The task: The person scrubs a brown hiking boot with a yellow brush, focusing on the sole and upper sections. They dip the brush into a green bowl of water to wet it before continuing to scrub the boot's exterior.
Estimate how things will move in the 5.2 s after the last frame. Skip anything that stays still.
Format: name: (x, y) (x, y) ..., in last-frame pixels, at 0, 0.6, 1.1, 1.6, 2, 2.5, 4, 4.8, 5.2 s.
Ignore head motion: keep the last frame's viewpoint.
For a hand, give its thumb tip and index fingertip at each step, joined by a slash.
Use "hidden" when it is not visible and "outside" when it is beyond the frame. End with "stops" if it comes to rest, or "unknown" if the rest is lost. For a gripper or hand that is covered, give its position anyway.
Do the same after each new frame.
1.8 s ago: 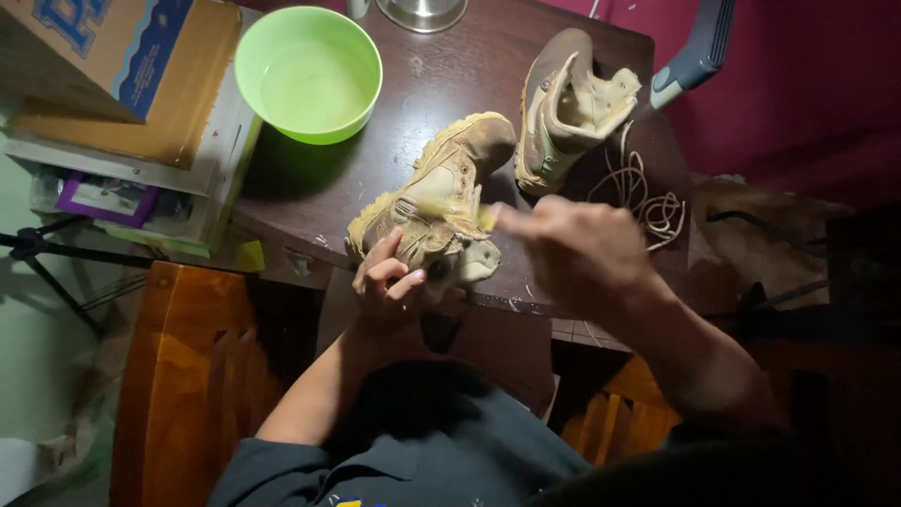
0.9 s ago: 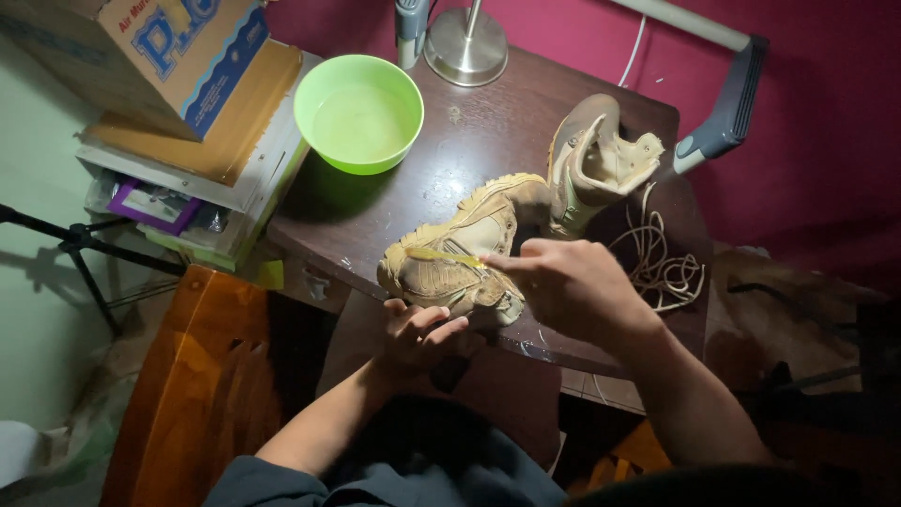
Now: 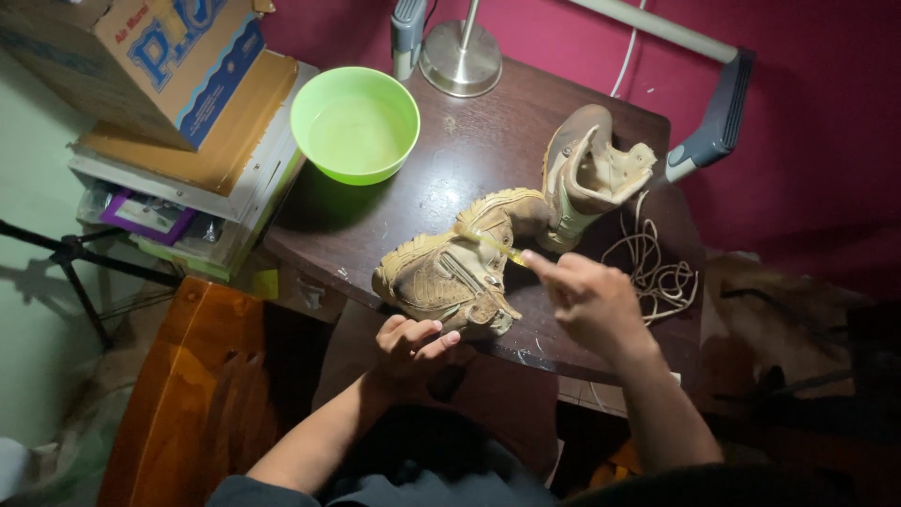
tan hiking boot: (458, 268) (449, 235) (445, 231) (433, 237) (429, 243) (428, 250) (431, 255) (461, 188) (473, 191)
yellow toothbrush: (507, 252) (574, 254) (484, 250) (507, 263) (471, 274) (465, 228) (468, 246) (517, 225) (497, 287)
left hand: (458, 412)/(459, 332) (475, 398)/(440, 316) (430, 254)/(427, 253) (423, 202)/(429, 193) (444, 209)/(429, 214) (449, 215)/(432, 222) (460, 209)/(433, 216) (463, 206)/(463, 202) (465, 212)/(469, 195)
right hand: (555, 282)/(525, 261) (582, 296)/(583, 264) (509, 298)/(501, 264) (537, 298)/(533, 302) (539, 265)/(515, 273) (528, 235)/(499, 232) (484, 261)/(466, 256) (549, 272)/(531, 236) (521, 321)/(502, 289)

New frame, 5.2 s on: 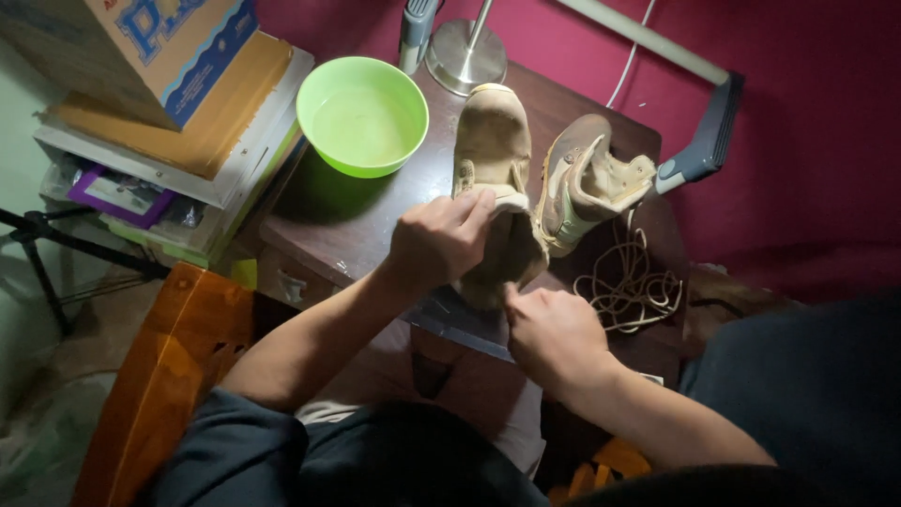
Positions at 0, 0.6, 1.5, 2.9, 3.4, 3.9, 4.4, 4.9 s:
yellow toothbrush: (505, 286) (482, 285) (485, 280) (527, 302) (547, 251) (558, 281) (476, 263) (488, 298)
left hand: (485, 211)/(491, 194) (459, 219)/(468, 199) (466, 217)/(473, 202) (471, 209)/(477, 196) (481, 201)/(496, 175) (484, 209)/(498, 192) (465, 205)/(475, 188) (460, 211)/(466, 200)
right hand: (529, 321)/(510, 289) (521, 333)/(488, 291) (498, 310)/(486, 300) (546, 342)/(524, 310) (566, 310)/(560, 280) (576, 346)/(556, 284) (505, 338)/(484, 275) (522, 353)/(495, 314)

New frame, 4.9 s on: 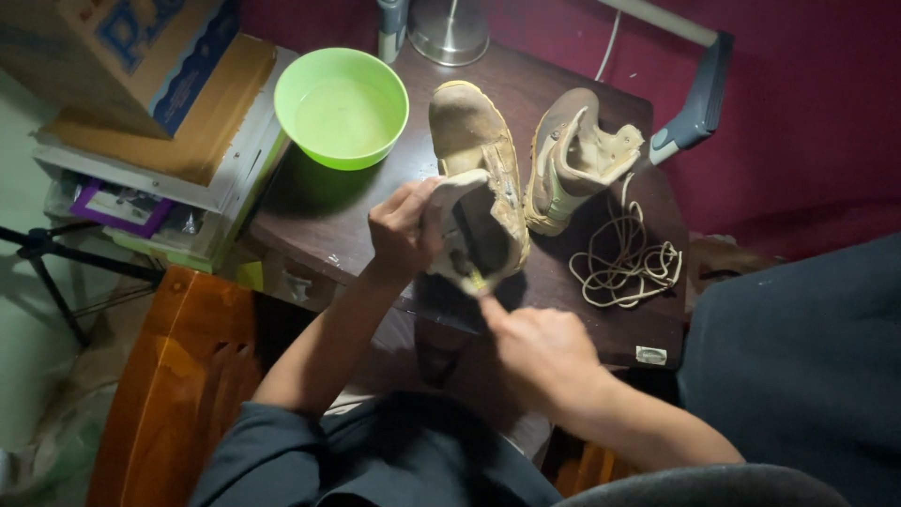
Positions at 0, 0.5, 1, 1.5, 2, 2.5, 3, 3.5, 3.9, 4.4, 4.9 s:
tan hiking boot: (479, 180) (481, 180) (469, 173) (473, 169) (483, 159) (485, 162) (467, 184) (442, 203) (465, 196) (442, 215) (407, 234)
yellow toothbrush: (476, 279) (486, 246) (523, 214) (531, 242) (481, 277) (471, 271) (518, 280) (524, 190) (499, 196) (500, 218) (506, 221)
left hand: (437, 192)/(444, 181) (456, 201)/(458, 188) (467, 186)/(475, 171) (458, 176)/(464, 158) (466, 185)/(464, 173) (456, 182)/(460, 170) (407, 167)/(419, 164) (370, 163)/(385, 161) (428, 236)/(357, 158) (419, 274)/(389, 252) (346, 257)/(326, 238)
right hand: (512, 331)/(484, 294) (512, 303)/(489, 253) (531, 250)/(523, 226) (530, 302)/(536, 278) (511, 339)/(478, 272) (520, 353)/(476, 279) (591, 324)/(540, 286) (533, 236)/(527, 200) (516, 249)/(506, 212) (518, 272)/(511, 241) (537, 272)/(521, 234)

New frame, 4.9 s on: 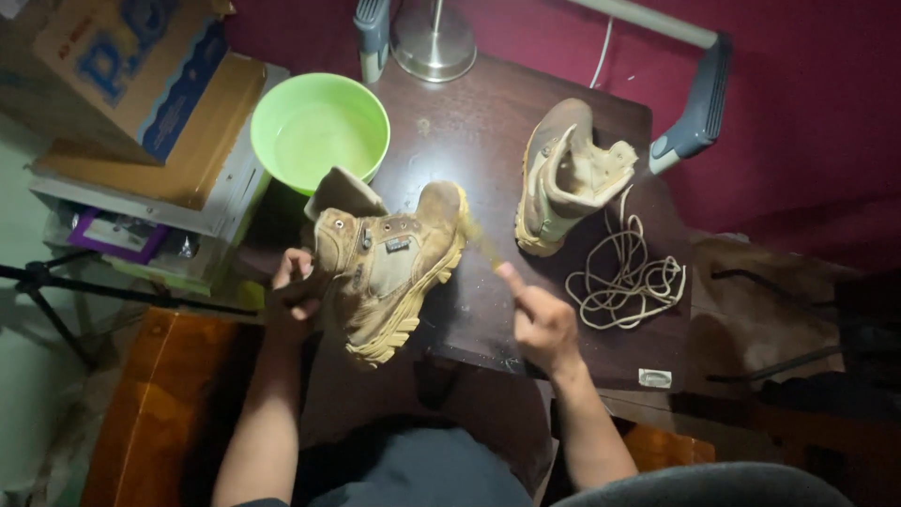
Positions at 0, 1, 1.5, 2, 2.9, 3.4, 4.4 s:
tan hiking boot: (391, 268) (383, 257) (401, 238) (401, 238) (422, 251) (409, 255) (405, 258)
yellow toothbrush: (491, 253) (440, 314) (469, 325) (472, 322) (528, 330) (472, 291) (475, 249)
left hand: (328, 296)/(308, 276) (326, 282)/(313, 265) (345, 274)/(344, 272) (347, 272)/(346, 271) (333, 285)/(405, 258) (416, 325)/(396, 280) (348, 336)/(359, 309)
right hand: (527, 306)/(507, 269) (488, 349)/(458, 327) (481, 383)/(479, 345) (477, 382)/(482, 350) (524, 381)/(540, 347) (510, 334)/(491, 310) (517, 309)/(499, 275)

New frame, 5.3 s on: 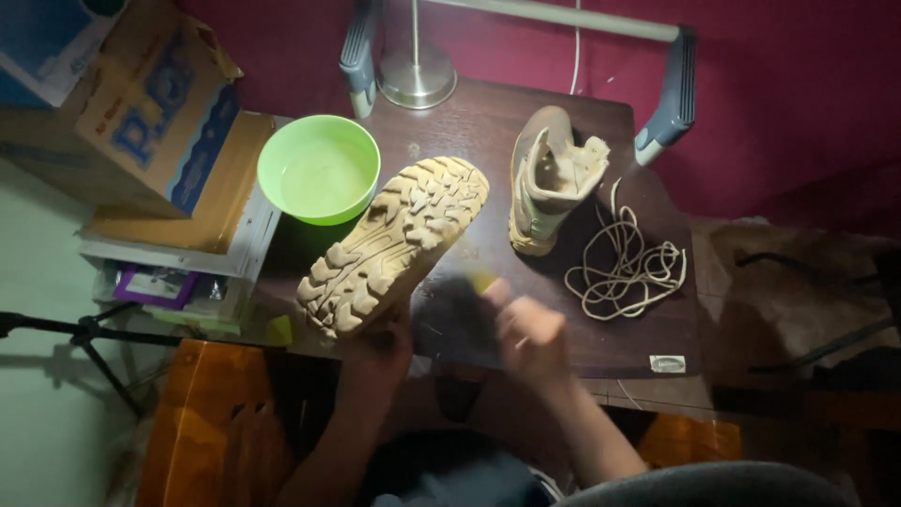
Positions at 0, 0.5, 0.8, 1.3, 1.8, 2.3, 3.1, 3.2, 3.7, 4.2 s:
tan hiking boot: (393, 246) (383, 239) (391, 237) (402, 236) (411, 244) (407, 242) (406, 275) stops
yellow toothbrush: (481, 283) (511, 229) (448, 280) (427, 295) (481, 243) (448, 287) (506, 232) (503, 246) (511, 230) (517, 227)
left hand: (354, 302)/(377, 288) (345, 299)/(381, 278) (350, 291)/(380, 277) (341, 305)/(393, 268) (342, 294)/(370, 264) (337, 297)/(358, 255) (370, 302)/(359, 294) (368, 315)/(355, 298) (379, 322)/(347, 301) (399, 338)/(364, 317)
right hand: (512, 323)/(494, 331) (524, 282)/(521, 247) (483, 317)/(466, 295) (463, 342)/(449, 315) (519, 297)/(498, 263) (494, 333)/(465, 302) (540, 288)/(518, 252) (543, 299)/(518, 265) (541, 285)/(523, 248) (548, 281)/(532, 244)

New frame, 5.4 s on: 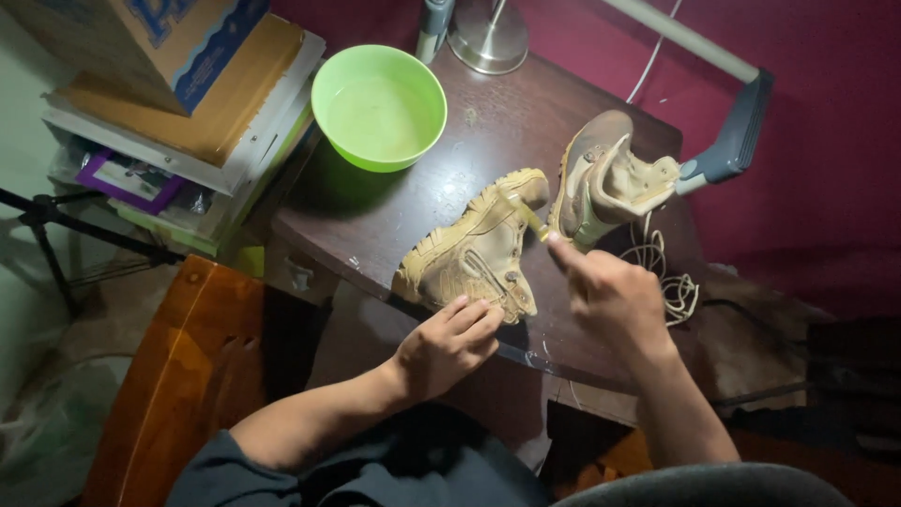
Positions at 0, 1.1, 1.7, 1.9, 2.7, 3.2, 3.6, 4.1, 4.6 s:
tan hiking boot: (472, 253) (476, 248) (498, 237) (527, 237) (508, 249) (515, 240) (500, 242) stops
yellow toothbrush: (535, 223) (486, 266) (557, 224) (588, 200) (610, 176) (627, 166) (627, 173) (645, 186) (651, 187)
left hand: (500, 339)/(492, 338) (499, 336)/(494, 338) (504, 327)/(492, 330) (518, 315)/(510, 326) (453, 297)/(445, 312) (499, 359)/(445, 316) (450, 266)/(444, 272) (442, 292)/(438, 301) (470, 294)/(470, 310)
right hand: (577, 276)/(550, 242) (536, 296)/(500, 275) (580, 265)/(557, 237) (605, 255)/(597, 218) (586, 227)/(621, 188) (589, 222)/(628, 181) (593, 233)/(624, 193) (609, 247)/(631, 202) (611, 248)/(633, 206)

